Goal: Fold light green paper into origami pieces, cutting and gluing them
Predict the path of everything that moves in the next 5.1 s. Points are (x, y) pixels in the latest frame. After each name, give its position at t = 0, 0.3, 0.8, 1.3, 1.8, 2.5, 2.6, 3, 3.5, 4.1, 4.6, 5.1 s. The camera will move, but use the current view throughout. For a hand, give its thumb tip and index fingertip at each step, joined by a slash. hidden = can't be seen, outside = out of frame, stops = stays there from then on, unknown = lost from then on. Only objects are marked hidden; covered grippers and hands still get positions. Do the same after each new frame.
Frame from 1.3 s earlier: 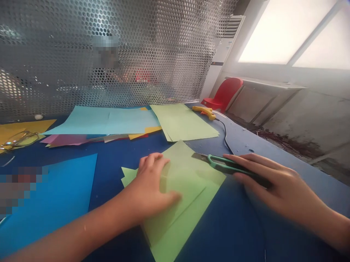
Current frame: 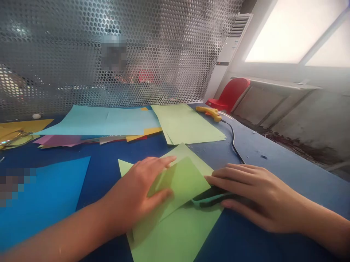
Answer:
green and black utility knife: (214, 197) (210, 195) (207, 209) (216, 171) (197, 207) (216, 173) (219, 159) (207, 193) (201, 211) (216, 168) (193, 226) (190, 230)
folded light green paper: (172, 191) (170, 186) (170, 191) (163, 199) (166, 195) (162, 193) (163, 197) (165, 198) (165, 205) (171, 204) stops
left hand: (173, 187)/(178, 161) (176, 195)/(178, 164) (175, 192)/(175, 165) (163, 179)/(161, 187) (169, 179)/(166, 183) (166, 168)/(155, 182) (165, 166)/(157, 184) (168, 174)/(168, 180) (168, 179)/(166, 183) (170, 183)/(163, 191) (171, 178)/(161, 190) (170, 178)/(160, 190)
right hand: (221, 195)/(202, 180) (218, 194)/(199, 177) (226, 206)/(203, 188) (224, 174)/(207, 160) (210, 205)/(196, 197) (225, 176)/(206, 161) (222, 163)/(209, 149) (213, 191)/(197, 180) (214, 212)/(192, 196) (219, 172)/(202, 159) (204, 221)/(191, 211) (209, 225)/(189, 213)

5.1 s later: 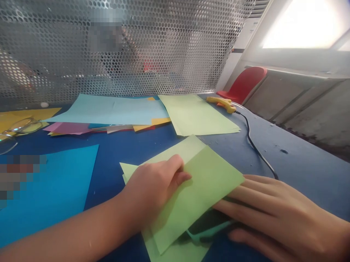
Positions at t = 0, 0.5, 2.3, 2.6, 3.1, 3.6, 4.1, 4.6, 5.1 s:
green and black utility knife: (212, 226) (278, 176) (274, 151) (283, 116) (295, 123) (310, 132) (331, 145) stops
folded light green paper: (189, 195) (189, 199) (177, 201) (183, 202) (183, 211) (193, 219) (198, 206) (195, 202) (188, 205)
light green paper strip: hidden hidden hidden hidden hidden (258, 99) (254, 117) (255, 114) (255, 114)
left hand: (187, 170)/(175, 182) (190, 169)/(175, 182) (180, 159)/(171, 177) (179, 159)/(178, 173) (188, 165)/(187, 161) (196, 179)/(196, 158) outside/(205, 171) (154, 226)/(203, 188) (166, 197)/(196, 167)
right hand: (236, 223)/(209, 209) (298, 196)/(258, 155) (286, 140)/(262, 125) (274, 124)/(279, 114) (255, 127)/(241, 120) (242, 102)/(240, 97) (237, 128)/(240, 120) (228, 137)/(228, 127) (234, 127)/(229, 112)

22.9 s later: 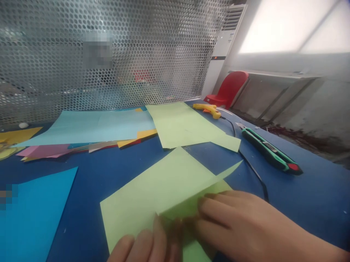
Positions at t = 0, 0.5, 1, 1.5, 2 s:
folded light green paper: (194, 207) (200, 211) (207, 215) (204, 220) (198, 237)

